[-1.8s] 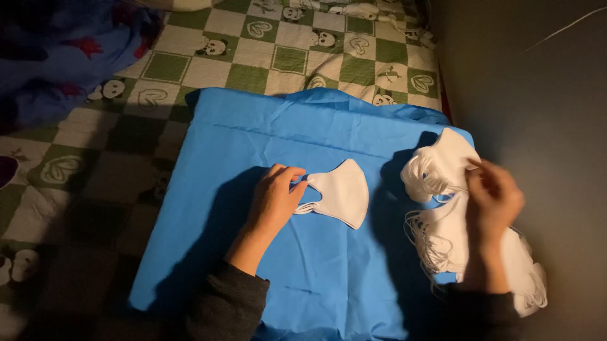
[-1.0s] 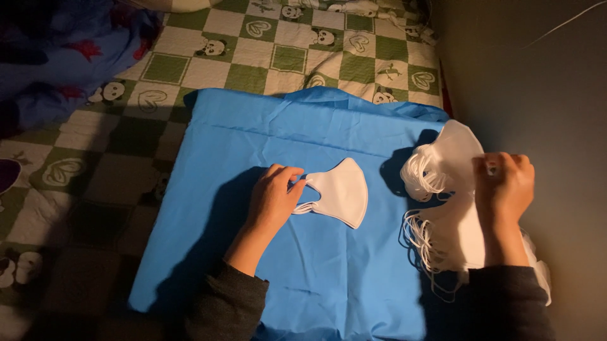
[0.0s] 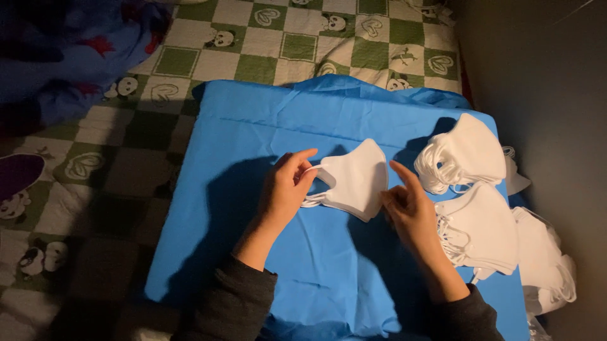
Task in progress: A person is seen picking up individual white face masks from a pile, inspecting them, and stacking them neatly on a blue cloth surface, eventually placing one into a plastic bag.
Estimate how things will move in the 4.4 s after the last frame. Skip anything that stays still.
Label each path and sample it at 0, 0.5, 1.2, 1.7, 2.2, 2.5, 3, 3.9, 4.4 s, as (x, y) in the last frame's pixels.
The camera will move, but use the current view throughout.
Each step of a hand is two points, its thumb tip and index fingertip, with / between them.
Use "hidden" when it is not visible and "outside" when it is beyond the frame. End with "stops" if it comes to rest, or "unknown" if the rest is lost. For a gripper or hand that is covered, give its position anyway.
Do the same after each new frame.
white face mask: (473, 150) (473, 150) (473, 150) (475, 146) (480, 144) (397, 165) (357, 180) stops
left hand: (315, 171)/(316, 151) (308, 183)/(315, 167) (314, 179)/(311, 165) (312, 166)/(309, 158) (303, 163)/(314, 154) (333, 195)/(322, 142) (313, 176)/(315, 161) (316, 180)/(309, 166) (294, 151)/(301, 154)
right hand: (383, 194)/(390, 165) (379, 200)/(372, 179) (408, 186)/(412, 170) (483, 158)/(494, 159) (509, 158)/(505, 156) (438, 187)/(439, 181) (383, 194)/(390, 168) (391, 193)/(393, 171) (481, 171)/(500, 146)

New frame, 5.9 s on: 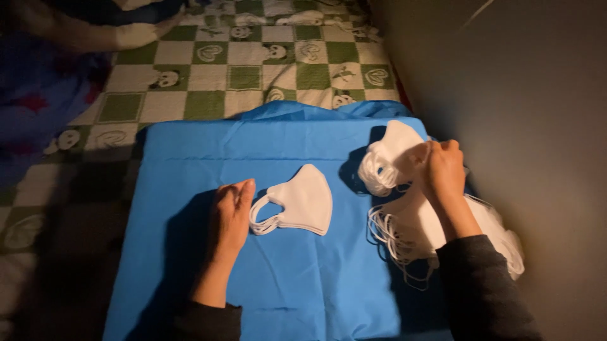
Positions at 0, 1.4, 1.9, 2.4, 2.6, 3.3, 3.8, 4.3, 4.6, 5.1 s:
white face mask: (402, 149) (289, 202) (288, 204) (287, 203) (290, 208) (290, 208) (290, 208) (290, 208) (290, 208) hidden
white face mask: hidden (402, 153) (402, 153) (402, 153) (402, 153) (405, 147) (405, 146) (397, 145) (332, 175) (302, 199)
left hand: (251, 184)/(251, 183) (274, 198)/(270, 180) (265, 206)/(266, 190) (271, 206)/(266, 189) (273, 202)/(264, 188) (268, 199)/(264, 185) (269, 200)/(263, 185) (267, 196)/(261, 180) (284, 215)/(272, 172) (267, 199)/(265, 183)
right hand: (423, 159)/(428, 152) (337, 210)/(325, 187) (327, 206)/(320, 192) (333, 216)/(323, 189) (365, 183)/(372, 161) (405, 162)/(428, 152) (410, 165)/(430, 141) (429, 149)/(424, 149) (370, 185)/(371, 180) (331, 208)/(331, 184)

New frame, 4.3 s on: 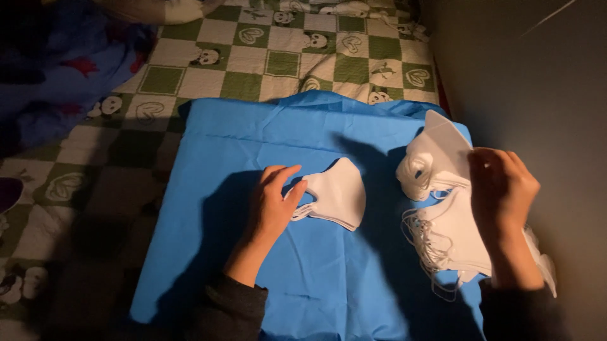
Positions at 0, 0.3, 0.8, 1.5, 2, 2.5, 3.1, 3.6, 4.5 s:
white face mask: (444, 149) (376, 170) (338, 191) (337, 193) (339, 194) (339, 194) (339, 194) hidden hidden
white face mask: hidden (447, 157) (447, 157) (447, 157) (445, 156) (446, 155) (398, 166) (340, 189) (338, 192)
left hand: (302, 183)/(298, 167) (322, 204)/(312, 160) (301, 186)/(301, 170) (298, 197)/(297, 180) (297, 183)/(292, 171) (288, 174)/(287, 167) (310, 196)/(302, 157) (299, 186)/(299, 170) (293, 194)/(296, 181)
right hand: (478, 157)/(472, 156) (413, 186)/(414, 181) (364, 204)/(366, 180) (365, 211)/(359, 194) (461, 165)/(483, 145) (468, 170)/(478, 181) (433, 190)/(441, 175) (371, 201)/(374, 178) (363, 204)/(354, 191)

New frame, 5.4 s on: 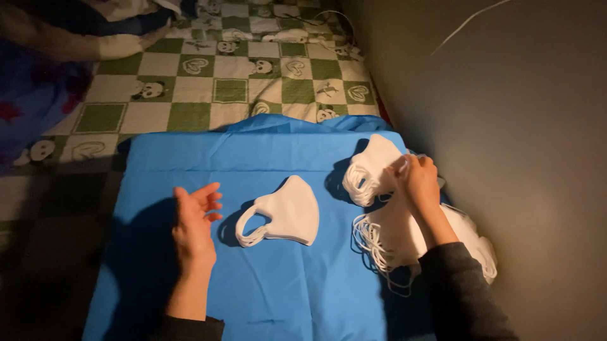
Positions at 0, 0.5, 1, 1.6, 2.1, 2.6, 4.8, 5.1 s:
white face mask: (381, 160) (382, 159) (381, 158) (309, 187) (290, 205) (289, 207) stops
left hand: (178, 190)/(214, 185) (176, 188)/(215, 184) (181, 188)/(218, 184) (257, 205)/(253, 179) (255, 206)/(253, 190) (250, 215)/(254, 201) (202, 249)/(209, 232) (211, 204)/(216, 196)
right hand: (398, 169)/(403, 159) (395, 170)/(406, 162) (390, 169)/(400, 158) (340, 196)/(335, 172) (319, 211)/(314, 197) (315, 213)/(312, 204) unknown

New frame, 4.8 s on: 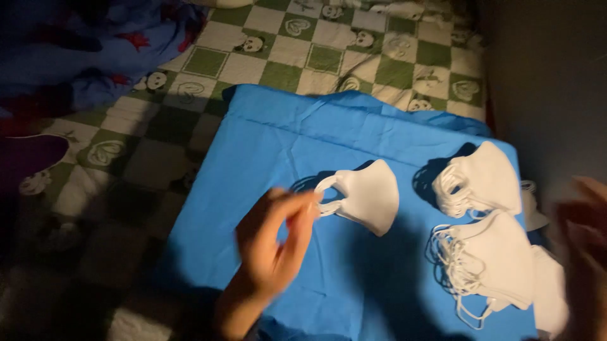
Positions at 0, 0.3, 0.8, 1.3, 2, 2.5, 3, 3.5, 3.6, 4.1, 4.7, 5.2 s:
white face mask: (490, 178) (490, 178) (490, 178) (489, 172) (492, 167) (481, 169) (374, 191) (366, 196) stops
left hand: (304, 213)/(315, 198) (301, 169)/(308, 162) (300, 171)/(308, 165) (304, 172)/(313, 167) (305, 174)/(313, 166) (323, 183)/(320, 156) (326, 185)/(326, 168) (322, 191)/(328, 178) (322, 191)/(328, 179) (328, 192)/(327, 179) stops

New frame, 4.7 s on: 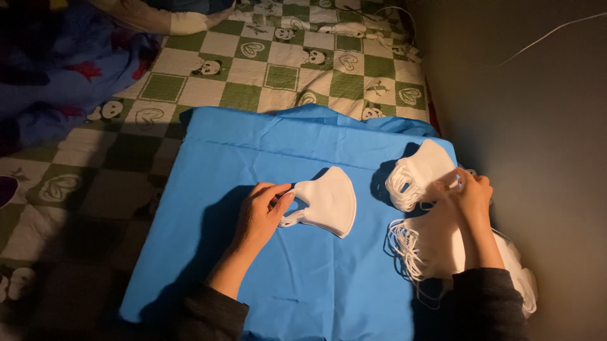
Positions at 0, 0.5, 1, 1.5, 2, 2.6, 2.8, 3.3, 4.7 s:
white face mask: (430, 169) (432, 167) (433, 165) (431, 163) (334, 191) (327, 199) stops
left hand: (293, 197)/(289, 188) (293, 196)/(288, 186) (293, 197)/(288, 186) (290, 197)/(287, 184) (295, 202)/(295, 176) (289, 199)/(292, 184) (288, 200)/(291, 184) stops
right hand: (442, 189)/(454, 170) (440, 187)/(458, 166) (444, 185)/(453, 161) (457, 174)/(454, 173) (368, 212)/(369, 185) (354, 208)/(349, 194) (354, 213)/(348, 199) (359, 209)/(358, 192) (449, 172)/(456, 170)

